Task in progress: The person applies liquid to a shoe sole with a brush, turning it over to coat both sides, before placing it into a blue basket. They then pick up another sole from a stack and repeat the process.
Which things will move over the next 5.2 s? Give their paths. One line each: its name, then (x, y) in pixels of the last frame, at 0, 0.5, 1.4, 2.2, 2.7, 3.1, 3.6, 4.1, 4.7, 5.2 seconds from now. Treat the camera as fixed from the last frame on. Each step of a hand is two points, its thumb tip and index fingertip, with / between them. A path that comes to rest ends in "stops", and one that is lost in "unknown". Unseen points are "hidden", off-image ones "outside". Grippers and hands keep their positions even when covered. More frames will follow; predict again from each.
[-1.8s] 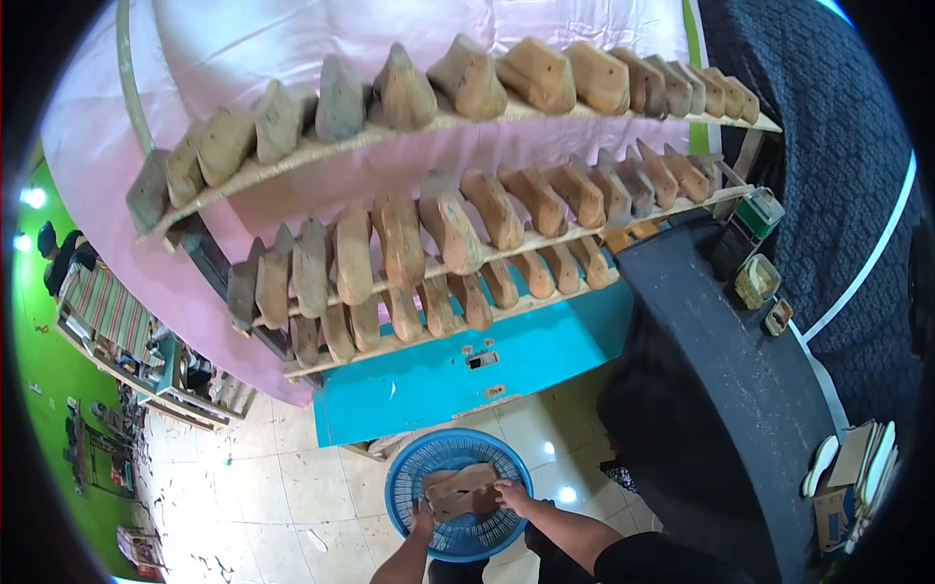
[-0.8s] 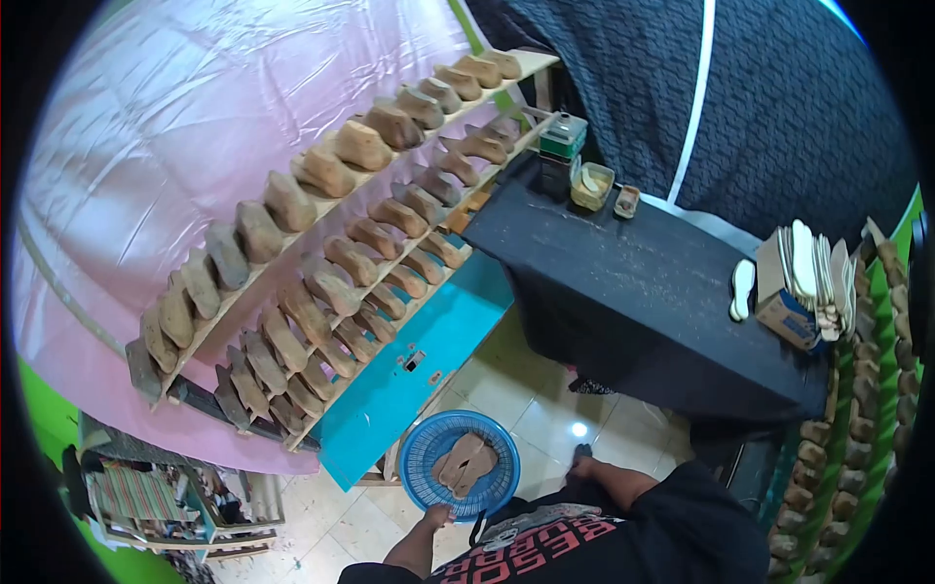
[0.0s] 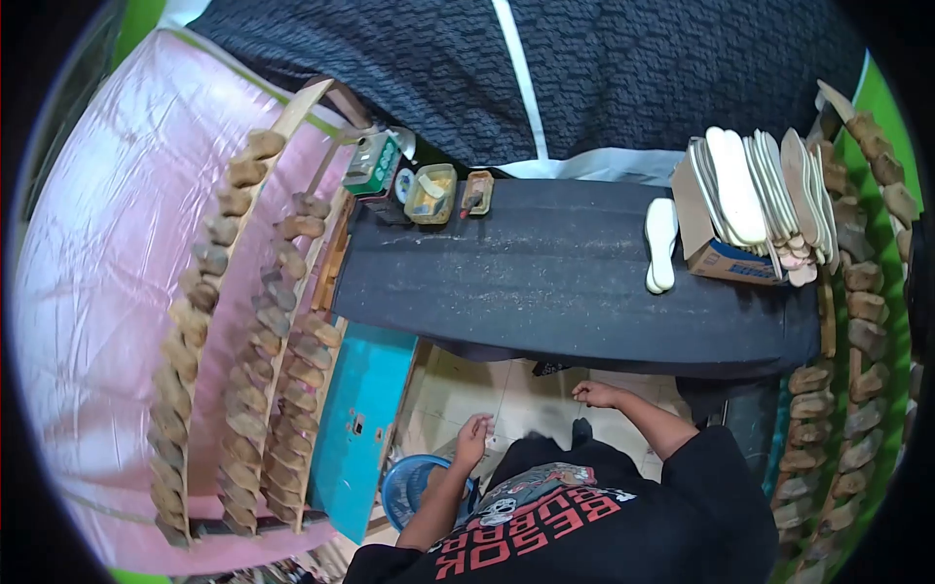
tan and white shoe sole: (662, 242) (662, 242) (656, 238) (623, 231) (604, 252) (541, 259) (489, 279) (460, 270) (466, 257) (471, 252)
left hand: (484, 422)/(488, 418) (553, 312)/(566, 311) (646, 255)/(639, 242) (632, 264)/(619, 234) (588, 254)/(590, 242) (526, 227)/(557, 237) (475, 237)/(511, 254) (436, 238)/(466, 235) (440, 226)/(473, 225) (444, 222)/(476, 219)
right hand: (570, 400)/(569, 395) (613, 327)/(605, 325) (651, 267)/(660, 257) (645, 249)/(642, 252) (605, 244)/(600, 254) (540, 283)/(533, 286) (511, 222)/(510, 196) (458, 177)/(463, 174) stops

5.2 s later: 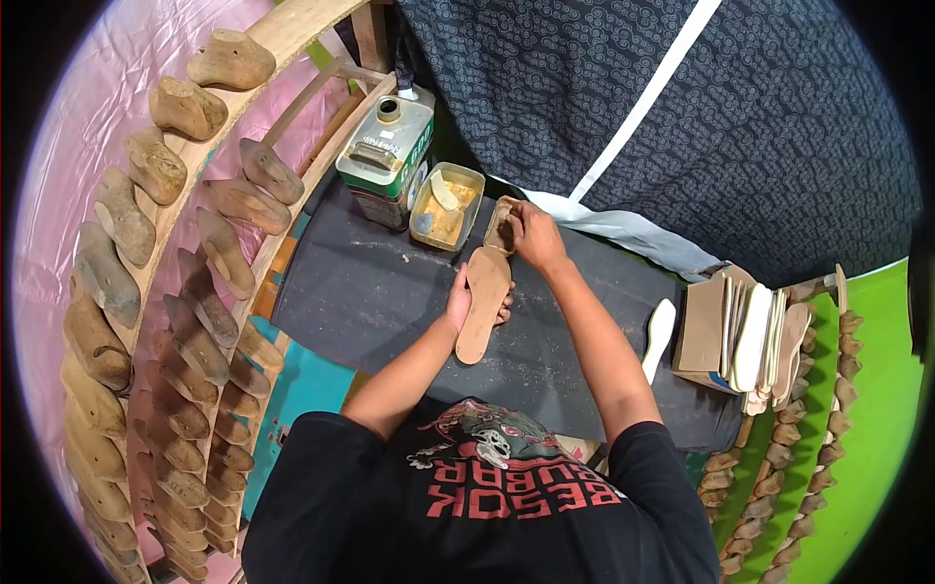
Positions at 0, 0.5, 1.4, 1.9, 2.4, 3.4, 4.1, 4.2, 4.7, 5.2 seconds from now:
tan and white shoe sole: (482, 304) (481, 305) (493, 336) (479, 350) (473, 361) (479, 359) (470, 362) (467, 361) (444, 367) (432, 343)
red-handled glue brush: (510, 223) (511, 227) (518, 273) (503, 294) (502, 301) (517, 293) (477, 349) (474, 346) (470, 338) (510, 222)
left hand: (463, 260)/(509, 274) (461, 262)/(509, 279) (481, 285)/(523, 300) (468, 298)/(516, 316) (460, 310)/(508, 325) (465, 311)/(513, 326) (464, 311)/(504, 315) (461, 312)/(502, 321) (427, 321)/(472, 331) (407, 300)/(455, 302)
right hand: (513, 216)/(517, 214) (513, 219)/(518, 219) (527, 271)/(534, 266) (508, 301)/(517, 294) (508, 321)/(517, 313) (520, 303)/(531, 297) (480, 368)/(484, 362) (477, 367)/(482, 361) (474, 343)/(478, 333) (508, 210)/(519, 208)

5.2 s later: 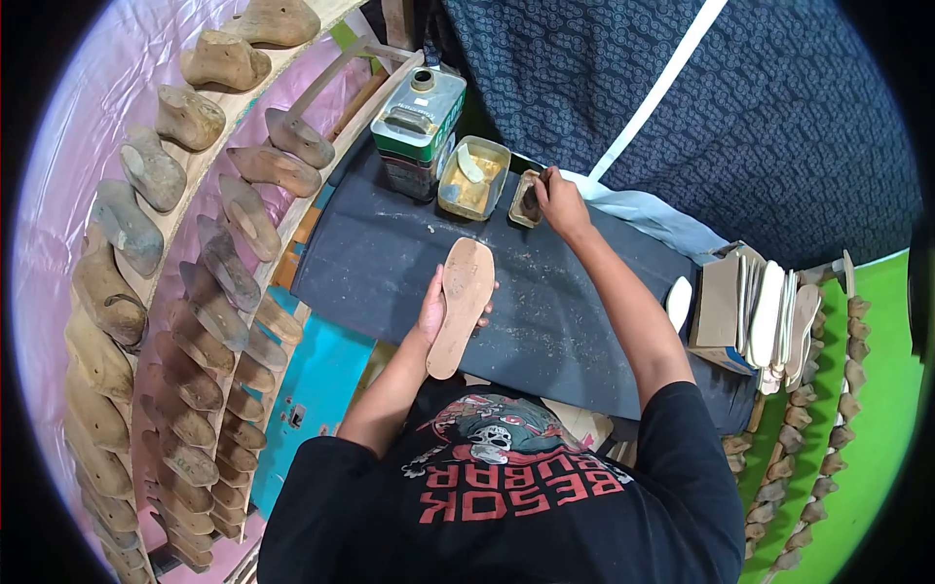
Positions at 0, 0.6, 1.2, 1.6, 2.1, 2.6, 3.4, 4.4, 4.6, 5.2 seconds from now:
tan and white shoe sole: (462, 307) (475, 298) (499, 296) (488, 301) (479, 320) (484, 310) (491, 305) (488, 302) (475, 300) (452, 295)
red-handled glue brush: (536, 193) (552, 201) (545, 271) (517, 310) (523, 274) (524, 278) (521, 288) (522, 269) (513, 262) (534, 199)
left hand: (438, 262)/(486, 266) (454, 259)/(499, 262) (478, 252)/(526, 273) (466, 257)/(514, 269) (456, 280)/(506, 296) (458, 272)/(508, 283) (468, 264)/(520, 273) (462, 259)/(511, 274) (449, 260)/(498, 275) (427, 262)/(472, 269)
right hand: (537, 179)/(546, 178) (572, 192)/(573, 197) (553, 272)/(563, 262) (520, 319)/(525, 308) (529, 278)/(538, 271) (532, 282)/(540, 273) (523, 297)/(529, 287) (527, 283)/(532, 271) (524, 260)/(530, 250) (533, 185)/(544, 187)

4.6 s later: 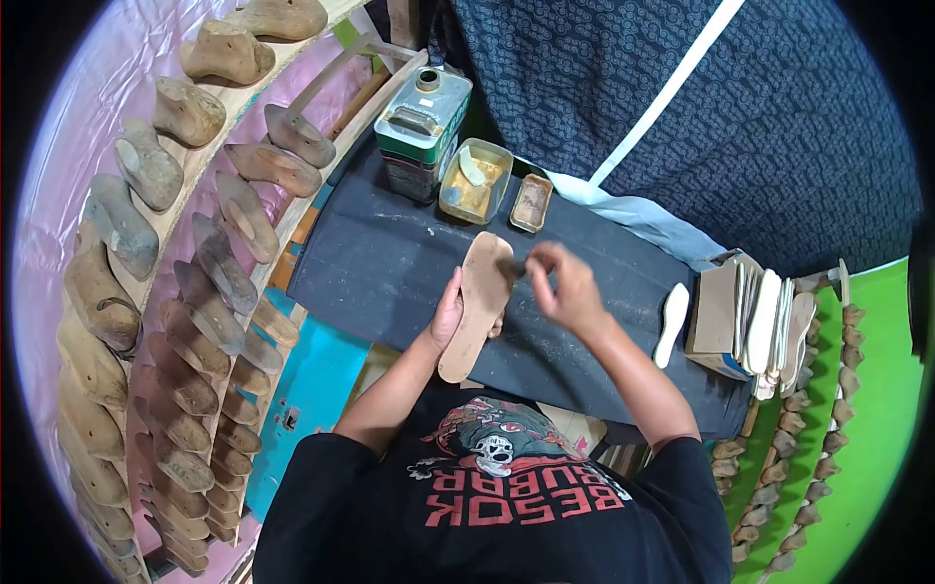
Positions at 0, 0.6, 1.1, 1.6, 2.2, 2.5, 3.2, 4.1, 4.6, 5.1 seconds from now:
tan and white shoe sole: (478, 305) (453, 300) (477, 277) (518, 257) (497, 252) (494, 252) (502, 258) (489, 244) (497, 244) (497, 252)
red-handled glue brush: (519, 269) (536, 204) (579, 183) (539, 279) (512, 282) (501, 303) (501, 321) (503, 323) (533, 293) (536, 286)
left hand: (452, 265)/(500, 281) (429, 266)/(474, 274) (461, 258)/(495, 251) (497, 242)/(533, 249) (476, 240)/(512, 243) (475, 240)/(509, 241) (483, 249)/(516, 255) (464, 229)/(500, 225) (470, 229)/(508, 227) (472, 239)/(496, 228)
right hand: (530, 267)/(536, 257) (537, 190)/(547, 192) (603, 175)/(598, 181) (545, 290)/(551, 275) (518, 284)/(531, 275) (502, 309)/(508, 293) (504, 327)/(511, 315) (506, 328)/(514, 318) (540, 294)/(551, 288) (546, 278)/(556, 269)

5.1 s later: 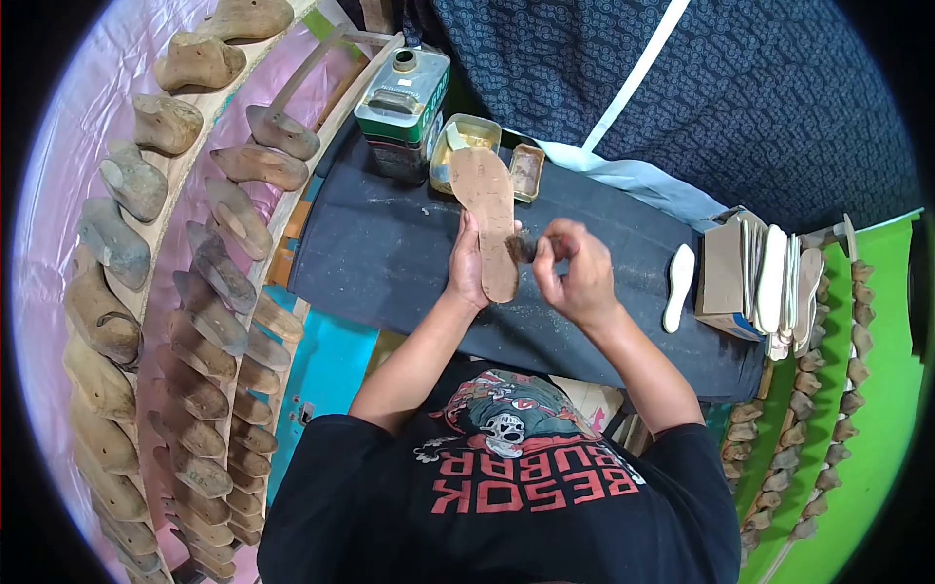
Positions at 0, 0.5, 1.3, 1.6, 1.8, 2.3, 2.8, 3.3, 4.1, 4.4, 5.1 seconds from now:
tan and white shoe sole: (491, 223) (505, 222) (509, 224) (506, 220) (506, 218) (520, 232) (521, 237) (515, 239) (433, 275) (438, 261) (511, 280)
red-handled glue brush: (530, 253) (538, 258) (548, 252) (530, 300) (532, 280) (540, 258) (542, 268) (534, 259) (529, 170) (522, 185) (521, 190)
left hand: (463, 212)/(487, 200) (480, 213)/(503, 199) (479, 212)/(501, 194) (479, 209)/(499, 193) (482, 205)/(502, 190) (496, 219)/(514, 203) (502, 229)/(522, 215) (494, 230)/(514, 216) (411, 267)/(426, 249) (417, 253)/(434, 235) (488, 263)/(514, 255)
right hand: (540, 243)/(549, 233) (548, 261)/(558, 254) (560, 256)/(571, 249) (538, 302)/(546, 292) (538, 283)/(551, 275) (546, 268)/(557, 255) (547, 283)/(554, 273) (541, 273)/(543, 261) (530, 167)/(534, 159) (524, 206)/(523, 187) (567, 264)/(565, 255)

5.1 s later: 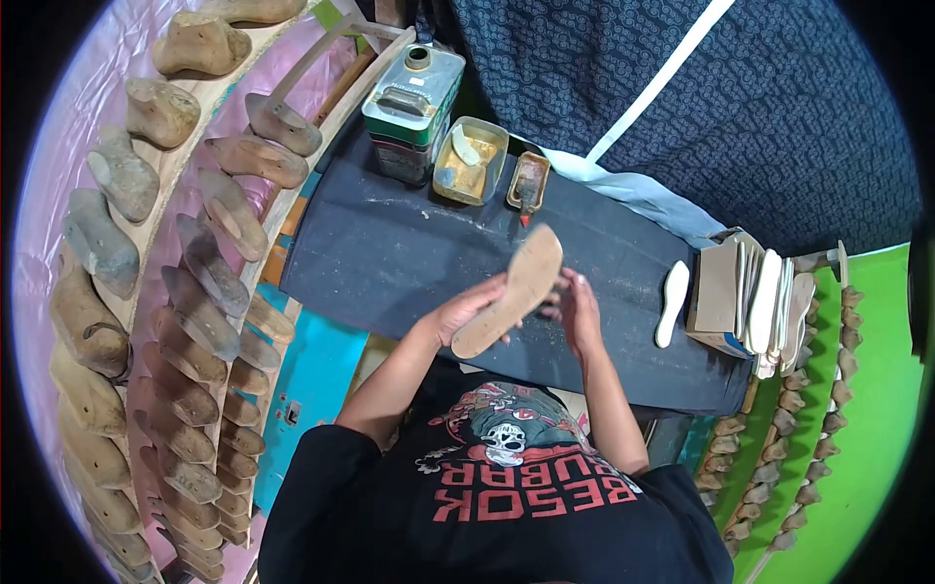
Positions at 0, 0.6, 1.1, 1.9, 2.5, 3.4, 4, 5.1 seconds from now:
tan and white shoe sole: (514, 295) (563, 360) (533, 430) (436, 546) (420, 535) (388, 503) (373, 478) (383, 495)
left hand: (493, 277)/(517, 269) (545, 309)/(563, 345) (455, 443)/(486, 432) (401, 580)/(410, 556) (399, 560)/(412, 543) (356, 522)/(368, 514) (365, 495)/(372, 489) (399, 518)/(400, 512)
right hand: (570, 279)/(567, 269) (630, 314)/(606, 320) (578, 371)/(557, 379) (425, 516)/(431, 514) (401, 507)/(408, 502) (382, 471)/(386, 460) (384, 464)/(383, 450) (539, 485)/(551, 470)

